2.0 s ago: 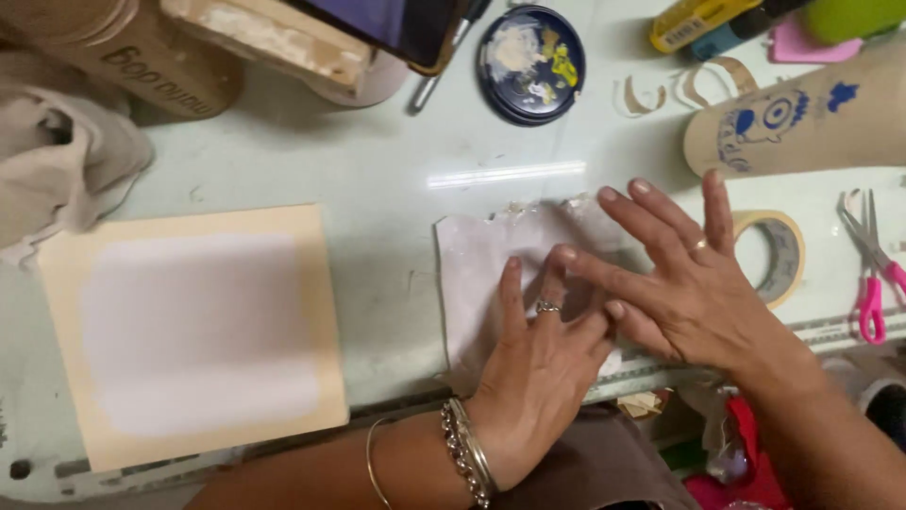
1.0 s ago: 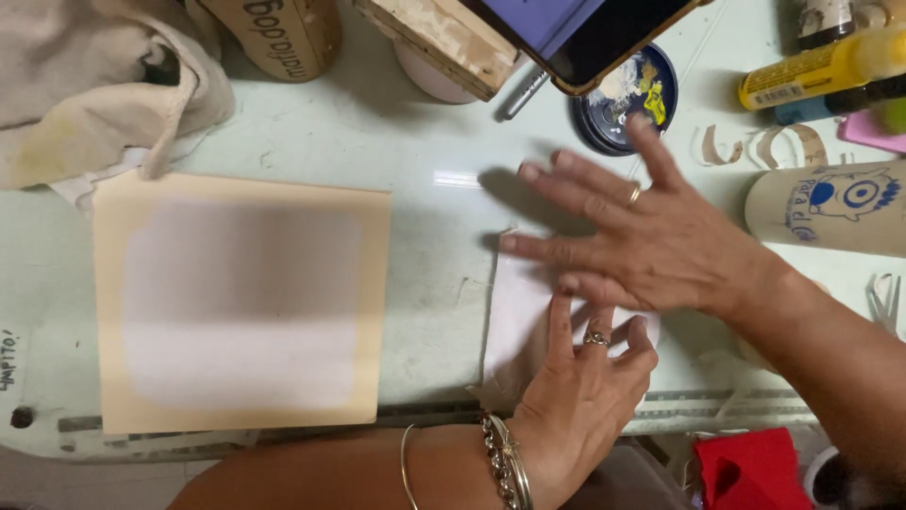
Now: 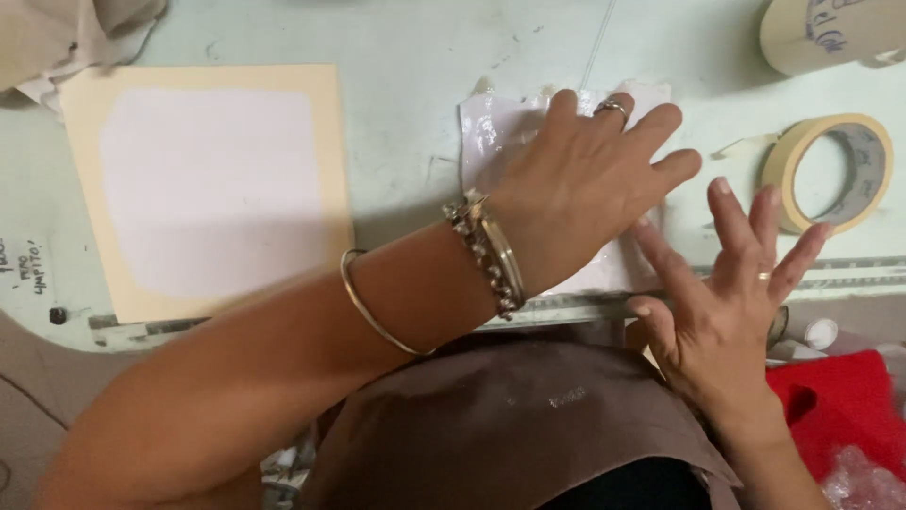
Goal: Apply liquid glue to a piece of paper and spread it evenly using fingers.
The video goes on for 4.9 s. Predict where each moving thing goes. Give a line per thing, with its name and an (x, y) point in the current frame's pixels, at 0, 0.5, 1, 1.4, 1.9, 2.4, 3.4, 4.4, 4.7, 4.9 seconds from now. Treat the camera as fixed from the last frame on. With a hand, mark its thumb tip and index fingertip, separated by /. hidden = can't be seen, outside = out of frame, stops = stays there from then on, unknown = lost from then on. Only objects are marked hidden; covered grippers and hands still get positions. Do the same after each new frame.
left hand: (588, 209)/(669, 165) (521, 314)/(555, 268) (532, 320)/(557, 274) (565, 348)/(582, 305) (519, 297)/(529, 276) (482, 204)/(511, 199) (470, 186)/(496, 183) (450, 208)/(508, 187) (452, 203)/(508, 187) (468, 215)/(510, 190)
right hand: (640, 307)/(640, 227) (619, 251)/(617, 153) (505, 202)/(466, 84) (499, 290)/(438, 210) (509, 305)/(464, 229) (512, 315)/(499, 283) (482, 319)/(443, 293) (641, 294)/(676, 244) (495, 367)/(483, 267) (518, 375)/(490, 273)

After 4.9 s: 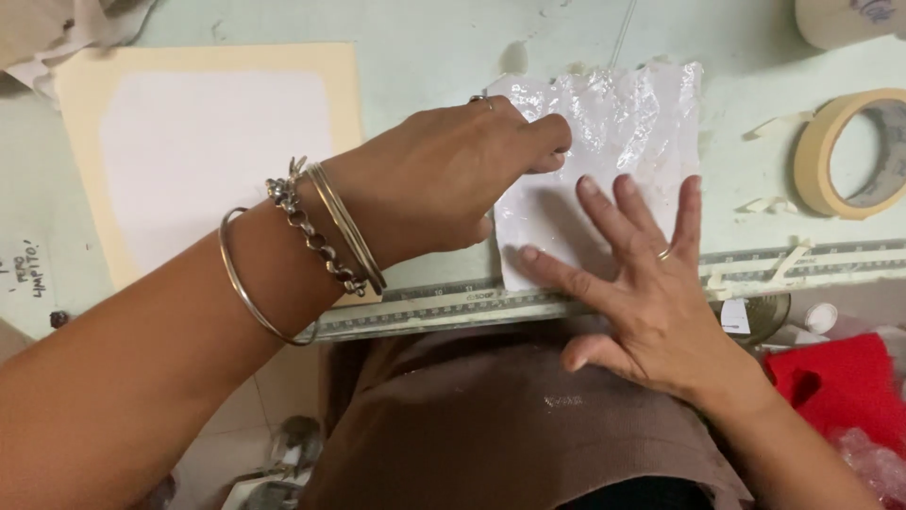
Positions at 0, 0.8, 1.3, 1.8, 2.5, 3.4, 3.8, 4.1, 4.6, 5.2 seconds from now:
left hand: (498, 197)/(544, 168) (476, 181)/(551, 157) (496, 165)/(547, 159) (493, 162)/(556, 155) (513, 248)/(585, 126) (506, 266)/(583, 139) (505, 271)/(581, 143) (505, 269)/(583, 139) (504, 265)/(585, 138) (507, 276)/(581, 143)
right hand: (556, 364)/(522, 258) (564, 380)/(544, 279) (523, 356)/(510, 251) (574, 367)/(551, 272) (595, 333)/(596, 232) (632, 344)/(638, 260) (643, 319)/(671, 225) (656, 303)/(693, 194) (636, 328)/(657, 223) (671, 331)/(690, 240)

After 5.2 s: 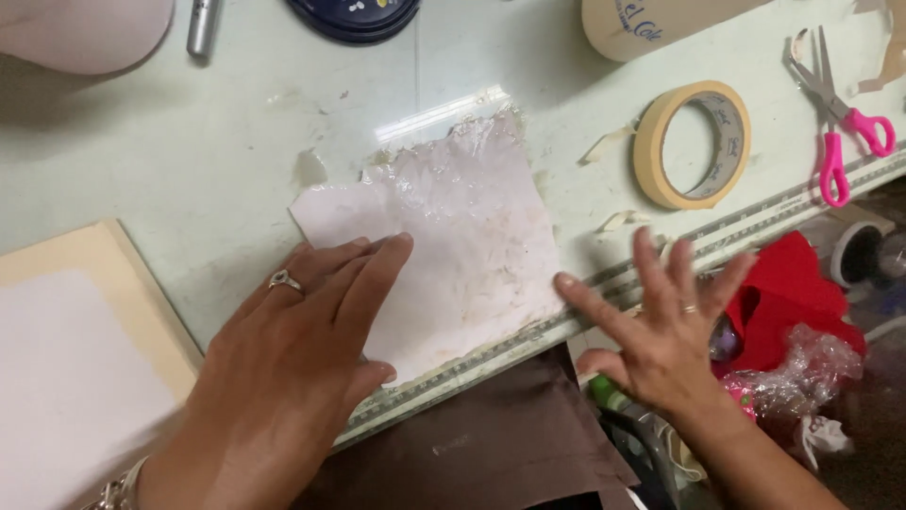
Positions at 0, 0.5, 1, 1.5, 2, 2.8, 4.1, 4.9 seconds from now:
left hand: (382, 385)/(402, 246) (384, 381)/(402, 246) (376, 382)/(397, 250) (376, 377)/(397, 259) (382, 376)/(397, 265) (390, 349)/(399, 271) (384, 385)/(309, 220) (391, 388)/(291, 215)
right hand: (566, 376)/(560, 279) (546, 366)/(552, 262) (504, 347)/(507, 219) (508, 293)/(525, 175) (443, 288)/(434, 168) (395, 295)/(319, 195) (401, 389)/(323, 234) (419, 425)/(343, 307)

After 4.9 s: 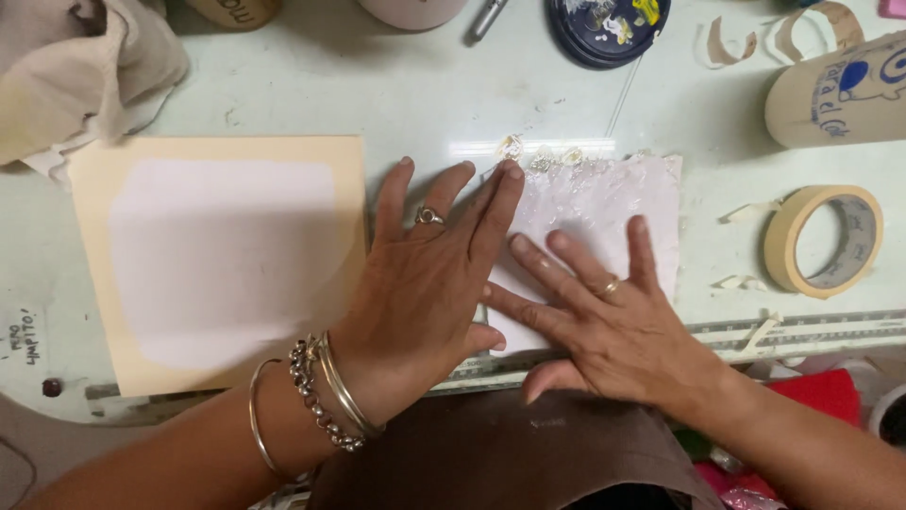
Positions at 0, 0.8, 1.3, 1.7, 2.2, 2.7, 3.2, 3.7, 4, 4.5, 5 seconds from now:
left hand: (499, 350)/(516, 170) (497, 348)/(518, 170) (492, 349)/(523, 174) (494, 350)/(527, 172) (493, 352)/(525, 166) (486, 352)/(516, 167) stops
right hand: (521, 388)/(496, 264) (531, 421)/(536, 298) (570, 391)/(581, 284) (540, 427)/(557, 334) (590, 391)/(634, 297) (637, 367)/(673, 277) (631, 360)/(668, 266) (634, 341)/(661, 239) (640, 326)/(661, 220) (612, 312)/(640, 203) (544, 336)/(589, 219)

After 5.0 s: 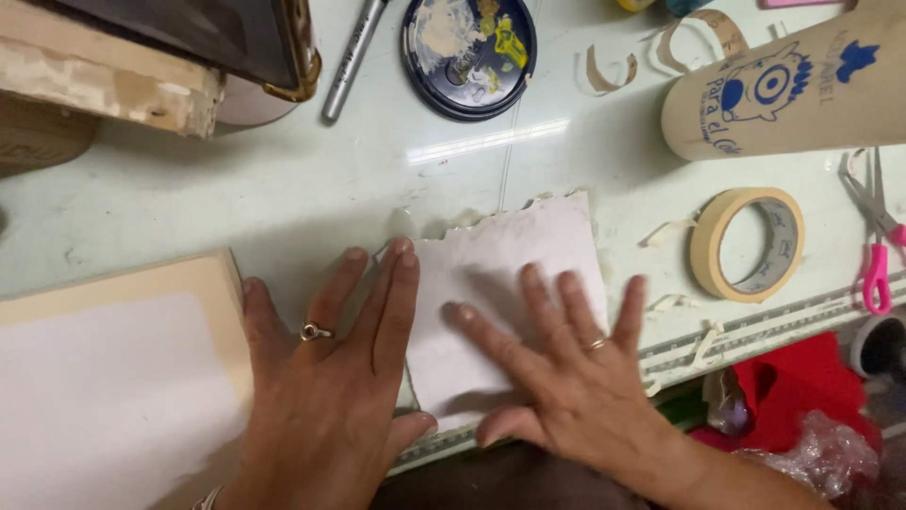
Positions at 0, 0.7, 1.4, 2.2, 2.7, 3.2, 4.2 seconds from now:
right hand: (468, 409)/(489, 282) (565, 312)/(590, 196) (460, 328)/(477, 203) (551, 455)/(565, 336) (565, 469)/(597, 359) (567, 391)/(599, 292) (575, 390)/(592, 274)

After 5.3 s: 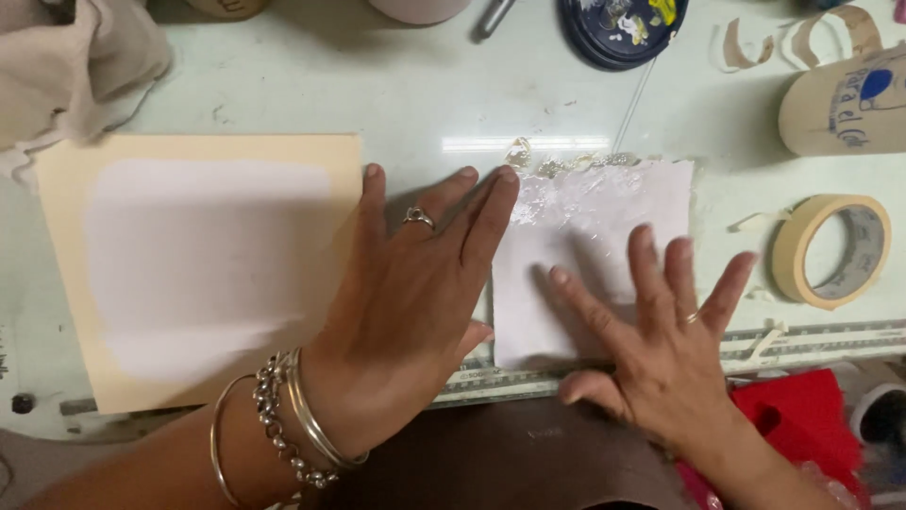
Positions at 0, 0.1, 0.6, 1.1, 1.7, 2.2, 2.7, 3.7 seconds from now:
small white paper with torn edges: (592, 265) (592, 265) (592, 265) (592, 265) (592, 265) (577, 264) (577, 266) (550, 271)
left hand: (477, 341)/(506, 177) (475, 332)/(506, 178) (466, 309)/(505, 153) (457, 301)/(500, 245) (503, 246)/(505, 167) (531, 215)/(529, 147) (526, 226)/(491, 156) (514, 246)/(483, 199)
right hand: (550, 401)/(548, 282) (530, 389)/(541, 268) (505, 395)/(492, 276) (528, 322)/(501, 222) (587, 300)/(565, 181) (643, 295)/(653, 170) (571, 280)/(565, 162) (669, 293)/(675, 179)

